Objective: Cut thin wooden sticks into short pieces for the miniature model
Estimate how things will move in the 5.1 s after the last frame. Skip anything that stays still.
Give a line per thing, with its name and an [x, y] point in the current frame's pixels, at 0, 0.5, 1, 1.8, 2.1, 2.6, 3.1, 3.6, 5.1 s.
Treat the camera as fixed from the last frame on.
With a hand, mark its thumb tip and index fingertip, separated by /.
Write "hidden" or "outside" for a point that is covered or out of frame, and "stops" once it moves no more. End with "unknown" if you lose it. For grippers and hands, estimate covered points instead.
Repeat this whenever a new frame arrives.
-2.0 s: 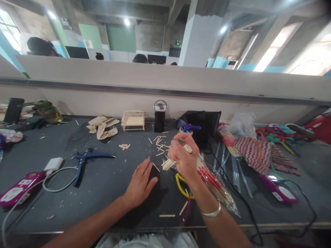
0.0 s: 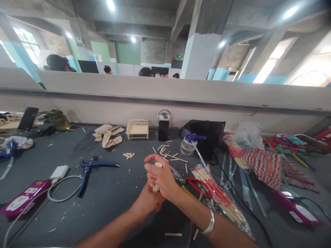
bundle of thin wooden sticks: [157, 178] [158, 188] [151, 184] [154, 182] [155, 185] [157, 190] [159, 200] [158, 202] [151, 185]
scissors with red and yellow handles: [189, 185] [189, 185] [186, 188] [193, 186] [189, 190] [185, 191] [187, 200] [187, 203] [186, 191]
left hand: [167, 194]/[161, 191] [174, 204]/[166, 204] [166, 196]/[166, 201] [166, 192]/[166, 195] [160, 191]/[161, 196] [161, 194]/[162, 199] [162, 204]/[163, 207] [158, 206]/[164, 207] [151, 188]/[154, 190]
right hand: [144, 166]/[147, 162] [145, 174]/[146, 165] [195, 199]/[189, 182] [184, 188]/[182, 175] [187, 190]/[176, 175] [189, 196]/[172, 180] [189, 207]/[173, 190] [193, 211]/[175, 194] [188, 200]/[173, 181]

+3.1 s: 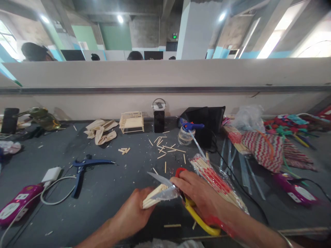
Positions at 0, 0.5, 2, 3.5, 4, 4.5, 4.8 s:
bundle of thin wooden sticks: [154, 197] [153, 198] [146, 182] [149, 187] [145, 184] [146, 180] [143, 175]
scissors with red and yellow handles: [184, 195] [185, 197] [182, 186] [175, 194] [178, 190] [174, 189] [181, 191]
left hand: [157, 201]/[160, 203] [154, 203]/[160, 203] [146, 184]/[150, 186] [136, 194]/[146, 180] [145, 188]/[149, 190] [136, 188]/[146, 175] [130, 181]/[138, 169]
right hand: [187, 201]/[169, 185] [191, 204]/[172, 189] [185, 194]/[169, 176] [180, 198]/[166, 183] [179, 192]/[165, 180] [177, 193]/[163, 173] [178, 188]/[169, 175]

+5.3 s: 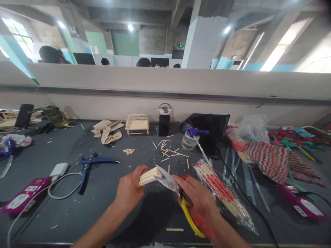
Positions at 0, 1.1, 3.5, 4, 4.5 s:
bundle of thin wooden sticks: [149, 177] [154, 187] [151, 185] stops
scissors with red and yellow handles: [181, 195] [184, 186] [180, 183] stops
left hand: [138, 182]/[147, 170] [165, 209]/[167, 214] unknown
right hand: [184, 195]/[172, 177] [189, 188]/[170, 169] [134, 191]/[134, 171] [136, 191]/[134, 173] [150, 190]/[147, 166]

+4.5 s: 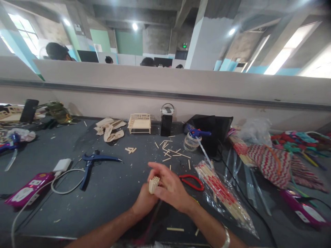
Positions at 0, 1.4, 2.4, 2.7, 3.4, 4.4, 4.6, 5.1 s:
bundle of thin wooden sticks: [154, 185] [154, 180] [162, 194] [165, 209] [168, 210] [158, 182] [156, 180] [160, 186]
scissors with red and yellow handles: [184, 185] [182, 189] [193, 185] [193, 194] [194, 192] [195, 182] [191, 184] [194, 168]
left hand: [164, 188]/[162, 190] [158, 184]/[162, 185] [172, 238]/[171, 242] outside outside [174, 198]/[167, 203] [172, 194]/[166, 199] [171, 201]/[167, 205]
right hand: [153, 188]/[150, 165] [175, 192]/[174, 176] [187, 199]/[181, 178] [190, 211]/[179, 188] [190, 191]/[179, 183] [185, 182]/[178, 169] [182, 184]/[176, 170] [180, 172]/[176, 155]

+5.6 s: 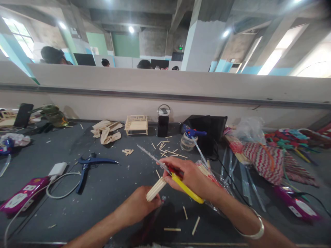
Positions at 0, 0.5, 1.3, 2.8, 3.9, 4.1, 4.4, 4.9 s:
bundle of thin wooden sticks: [156, 189] [156, 191] [137, 164] [135, 170] [138, 179] [136, 181] [136, 177] [132, 170]
scissors with red and yellow handles: [173, 176] [169, 178] [189, 161] [182, 187] [182, 189] [182, 191] [182, 189] [181, 186]
left hand: [158, 201]/[156, 206] [153, 203]/[153, 206] [145, 165]/[145, 164] [161, 179]/[162, 175] [165, 185]/[165, 181] [165, 188]/[165, 183] [163, 183]/[161, 180] [157, 178]/[160, 176]
right hand: [167, 179]/[158, 166] [167, 184]/[157, 171] [179, 165]/[179, 154] [177, 191]/[173, 178] [182, 189]/[170, 180] [186, 192]/[171, 182] [183, 190]/[171, 180] [179, 186]/[171, 179]

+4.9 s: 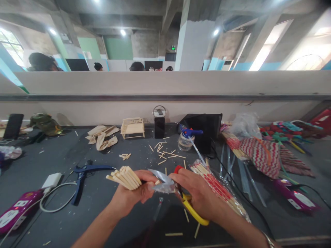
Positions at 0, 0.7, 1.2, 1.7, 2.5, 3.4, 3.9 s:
bundle of thin wooden sticks: [127, 178] [129, 184] [130, 182] [130, 183] [130, 188] [130, 183] [129, 182]
scissors with red and yellow handles: [179, 190] [180, 195] [180, 195] [181, 196] [181, 197] [181, 198] [181, 201]
left hand: [153, 185]/[156, 183] [157, 193]/[157, 191] [156, 189]/[157, 190] [156, 191]/[158, 193] [158, 192]/[157, 196] [155, 191]/[156, 192] [155, 194]/[156, 199]
right hand: [178, 190]/[169, 183] [178, 196]/[168, 188] [179, 195]/[168, 186] [179, 197]/[167, 187] [185, 198]/[171, 189] [178, 198]/[169, 189] [178, 200]/[169, 192]

